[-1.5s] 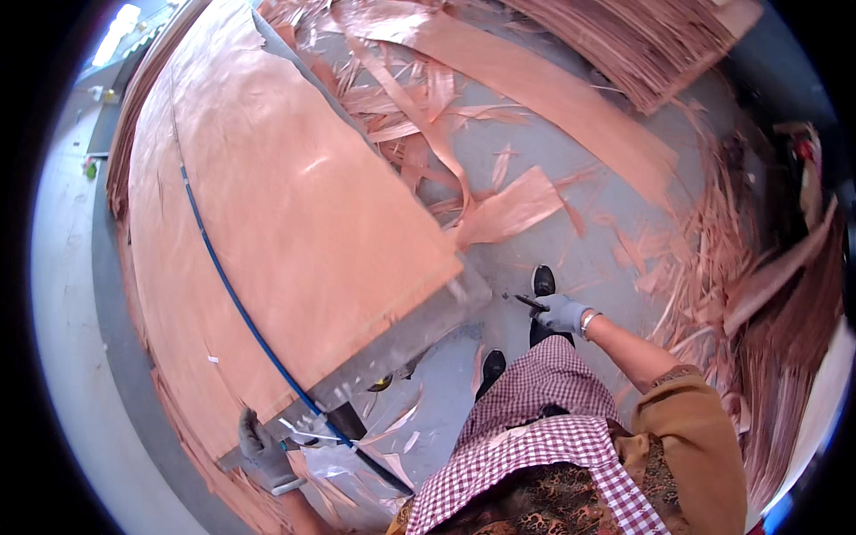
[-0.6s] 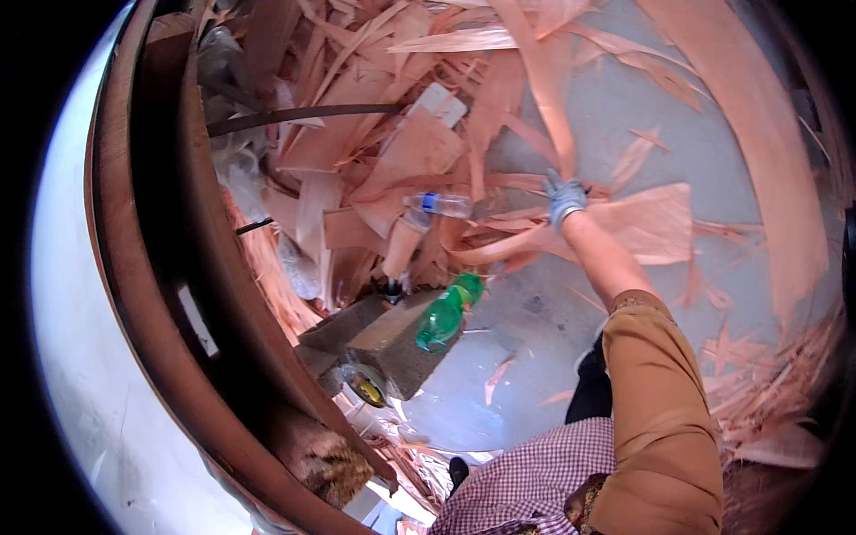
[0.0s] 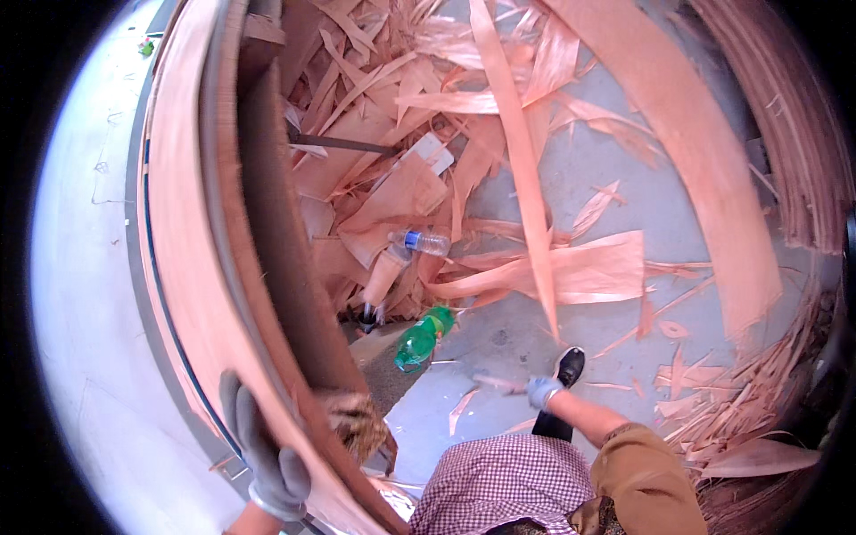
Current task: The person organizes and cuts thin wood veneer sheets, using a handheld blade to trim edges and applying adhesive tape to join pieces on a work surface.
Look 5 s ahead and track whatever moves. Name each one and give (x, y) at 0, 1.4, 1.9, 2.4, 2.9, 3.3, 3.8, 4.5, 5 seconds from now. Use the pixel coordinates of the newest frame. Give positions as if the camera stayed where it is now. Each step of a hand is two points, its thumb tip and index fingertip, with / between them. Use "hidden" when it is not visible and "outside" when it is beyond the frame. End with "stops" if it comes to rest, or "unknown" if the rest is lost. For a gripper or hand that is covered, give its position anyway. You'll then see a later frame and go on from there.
black utility knife: (503, 384) outside outside (256, 503) (248, 488) (260, 465) (271, 480) (251, 438) (265, 460)
long tapered veneer strip: (522, 167) outside outside (206, 484) (200, 465) (207, 436) (205, 431) (210, 439) (212, 438)
left hand: (288, 449)/(240, 390) outside (244, 517)/(251, 511) (172, 448)/(173, 441) (222, 421)/(214, 409) (223, 421)/(216, 413) (224, 424)/(221, 413) (226, 426)/(224, 425) (225, 427)/(225, 425)
right hand: (534, 397)/(534, 393) outside outside (259, 506)/(260, 502) (247, 484)/(248, 479) (257, 468)/(264, 460) (267, 478)/(275, 476) (247, 436)/(253, 436) (264, 464)/(269, 462)

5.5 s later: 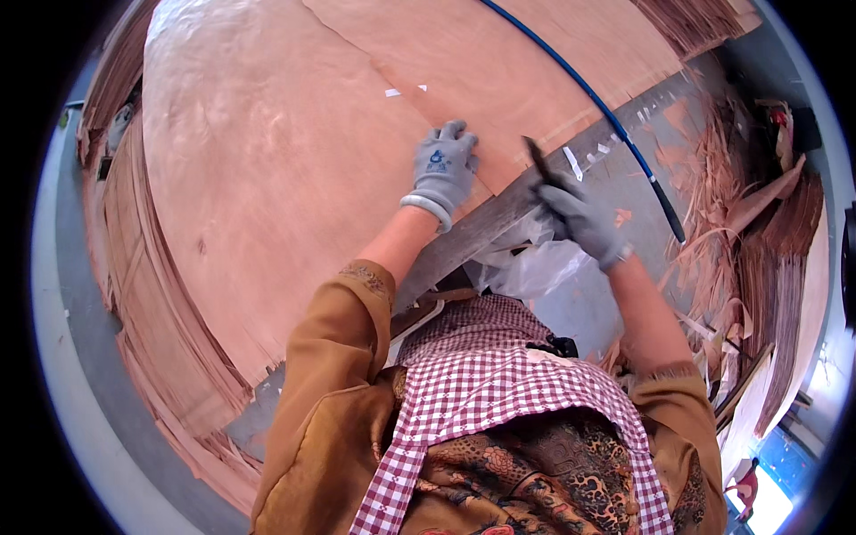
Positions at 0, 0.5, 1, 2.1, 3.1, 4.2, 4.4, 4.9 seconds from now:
black utility knife: (542, 166) (459, 129) (475, 165) (495, 150) (428, 73) (587, 150) (507, 100) (460, 105)
long tapered veneer strip: (479, 185) (460, 151) (464, 168) (476, 162) (502, 162) stops
long white tape strip: (572, 165) (572, 165) (572, 165) (572, 165) hidden (589, 208) (559, 185) (543, 173)
left hand: (469, 154)/(468, 137) (429, 125)/(434, 108) (444, 130)/(433, 108) (464, 149)/(429, 104) (466, 148)/(414, 130) (470, 161)/(457, 150) (472, 162)/(458, 148) (474, 161)/(454, 144)
right hand: (550, 188)/(536, 187) (475, 149)/(485, 152) (498, 193)/(504, 185) (511, 167)/(522, 167) (440, 88)/(447, 84) (579, 170)/(573, 172) (513, 125)/(504, 126) (474, 122)/(469, 123)

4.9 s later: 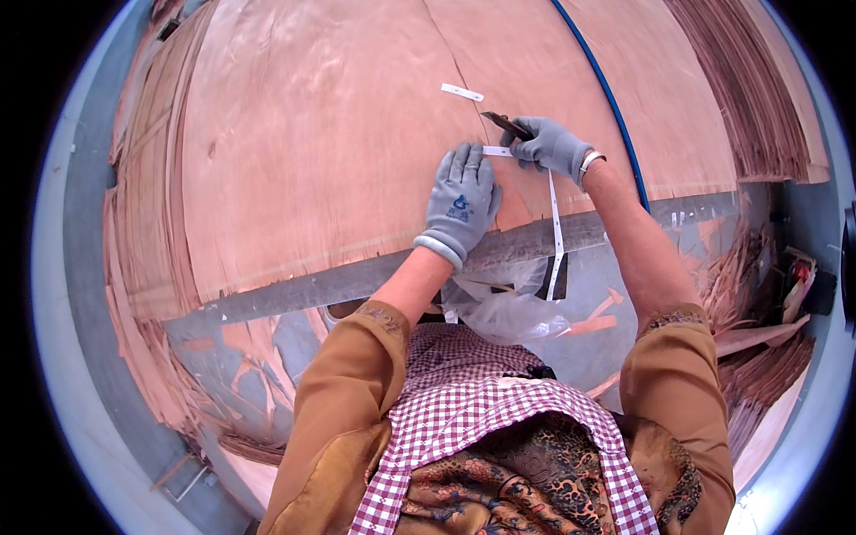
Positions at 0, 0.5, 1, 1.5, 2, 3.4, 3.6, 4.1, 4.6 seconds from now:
black utility knife: (508, 127) (516, 128) (517, 180) (527, 186) (573, 229) (141, 291) (124, 252) (123, 195) (103, 89)
long white tape strip: (556, 227) (558, 230) (562, 262) (563, 260) (572, 322) (143, 325) (114, 267) (113, 194) (136, 111)
left hand: (495, 187)/(484, 162) (494, 183)/(494, 147) (476, 186)/(485, 153) (507, 239)/(520, 204) (522, 238)/(524, 206) (213, 371)/(215, 364) (194, 338)/(198, 332) (162, 275)/(167, 281) (158, 95)/(165, 89)
right hand: (513, 150)/(508, 148) (522, 153)/(528, 155) (522, 206)/(519, 204) (532, 207)/(546, 194) (560, 263)/(547, 239) (140, 304)/(141, 295) (123, 266)/(125, 257) (121, 203)/(125, 197) (111, 94)/(126, 78)

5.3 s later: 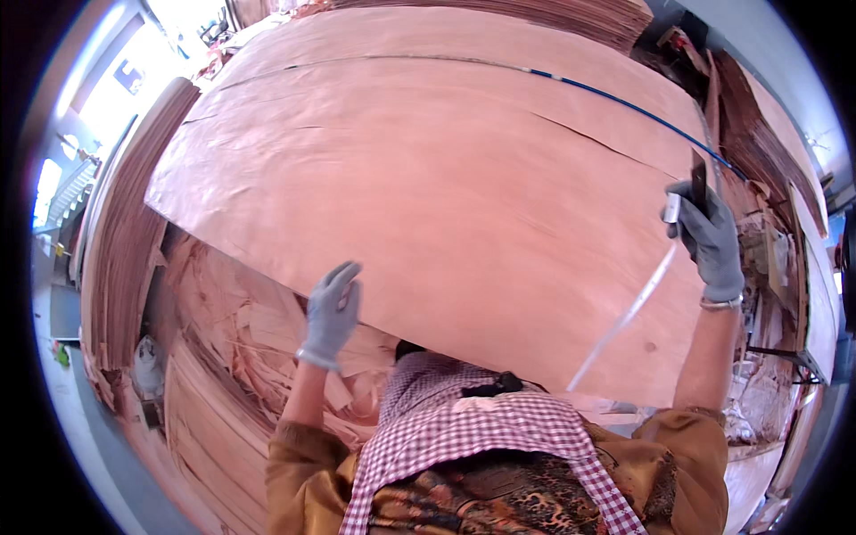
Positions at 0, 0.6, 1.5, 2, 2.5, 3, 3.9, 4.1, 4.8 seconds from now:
black utility knife: (698, 185) (642, 221) (619, 158) (620, 157) (568, 106) (561, 121) (524, 99) (520, 111) (473, 98)
long white tape strip: (639, 301) (598, 294) (601, 253) (607, 242) (550, 183) (548, 201) (528, 190) (531, 202) (484, 161)
leaf-shaped veneer offcut: hidden hidden hidden (493, 112) (493, 112) (507, 115) (315, 119) stops
left hand: (361, 287)/(363, 271) (477, 135)/(471, 113) (576, 152)/(584, 139) (608, 171)/(612, 160) (471, 119)/(472, 101) (499, 109)/(498, 107) (387, 99)/(391, 87) (496, 115)/(501, 106) (469, 161)/(473, 143)
right hand: (690, 207)/(681, 201) (629, 226)/(628, 235) (609, 165)/(607, 167) (610, 164)/(611, 170) (556, 109)/(557, 116) (550, 127)/(548, 131) (516, 108)/(515, 110) (512, 118)/(516, 122) (461, 118)/(463, 121)

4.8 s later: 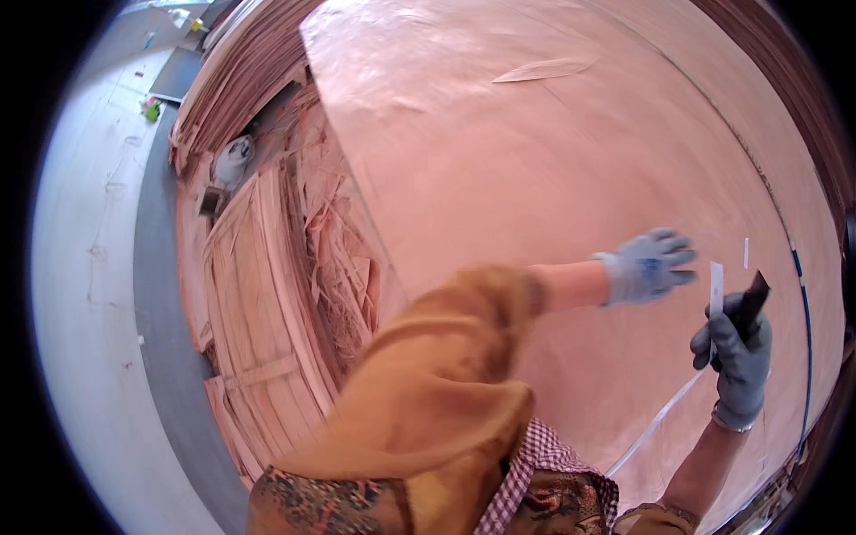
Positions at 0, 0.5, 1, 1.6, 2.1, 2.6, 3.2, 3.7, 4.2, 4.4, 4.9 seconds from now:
black utility knife: (749, 305) (617, 333) (510, 193) (585, 116) (536, 117) (668, 111) (661, 95) (649, 90) (605, 60) (576, 17) (548, 23)
long white tape strip: (682, 392) (589, 411) (494, 276) (569, 156) (598, 205) (638, 184) (631, 163) (624, 151) (588, 107) (553, 65) (556, 60)
leaf-shaped veneer offcut: (542, 70) (542, 70) (542, 70) (542, 70) (542, 70) (516, 90) (517, 88) (518, 87) (530, 97) (513, 65) (494, 63)
left hand: (672, 291)/(692, 275) (416, 279)/(401, 248) (396, 180)/(403, 162) (539, 106)/(556, 93) (540, 131)/(562, 120) (590, 93)/(606, 78) (589, 95)/(603, 79) (601, 90)/(616, 78) (611, 98)/(623, 96) (556, 52)/(568, 42) (526, 33)/(538, 23)
right hand: (718, 313)/(715, 309) (601, 348)/(597, 326) (490, 203)/(502, 203) (568, 120)/(574, 122) (526, 125)/(528, 133) (653, 114)/(651, 115) (647, 96)/(647, 99) (633, 94)/(635, 98) (591, 62)/(592, 72) (562, 19)/(566, 27) (538, 32)/(542, 37)

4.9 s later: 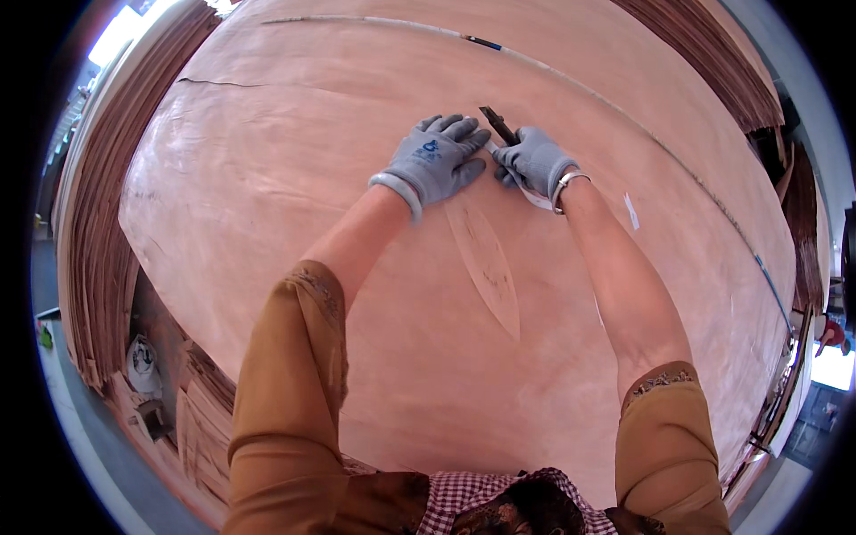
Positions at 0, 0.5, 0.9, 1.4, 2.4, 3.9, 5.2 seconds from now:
black utility knife: (499, 127) (582, 365) (416, 499) (280, 443) (269, 177) (219, 83) (188, 76)
long white tape strip: (535, 199) (522, 343) (375, 491) (260, 450) (272, 289) (204, 149) (178, 119)
left hand: (477, 161)/(483, 131) (516, 261)/(528, 238) (385, 499)/(396, 491) (250, 467)/(255, 461) (143, 325)/(145, 318) (270, 119)/(283, 87) (204, 102)/(212, 77)
right hand: (488, 148)/(495, 154) (562, 384)/(548, 353) (432, 508)/(394, 491) (285, 448)/(275, 437) (250, 193)/(269, 195) (208, 97)/(220, 99) (180, 88)/(191, 90)

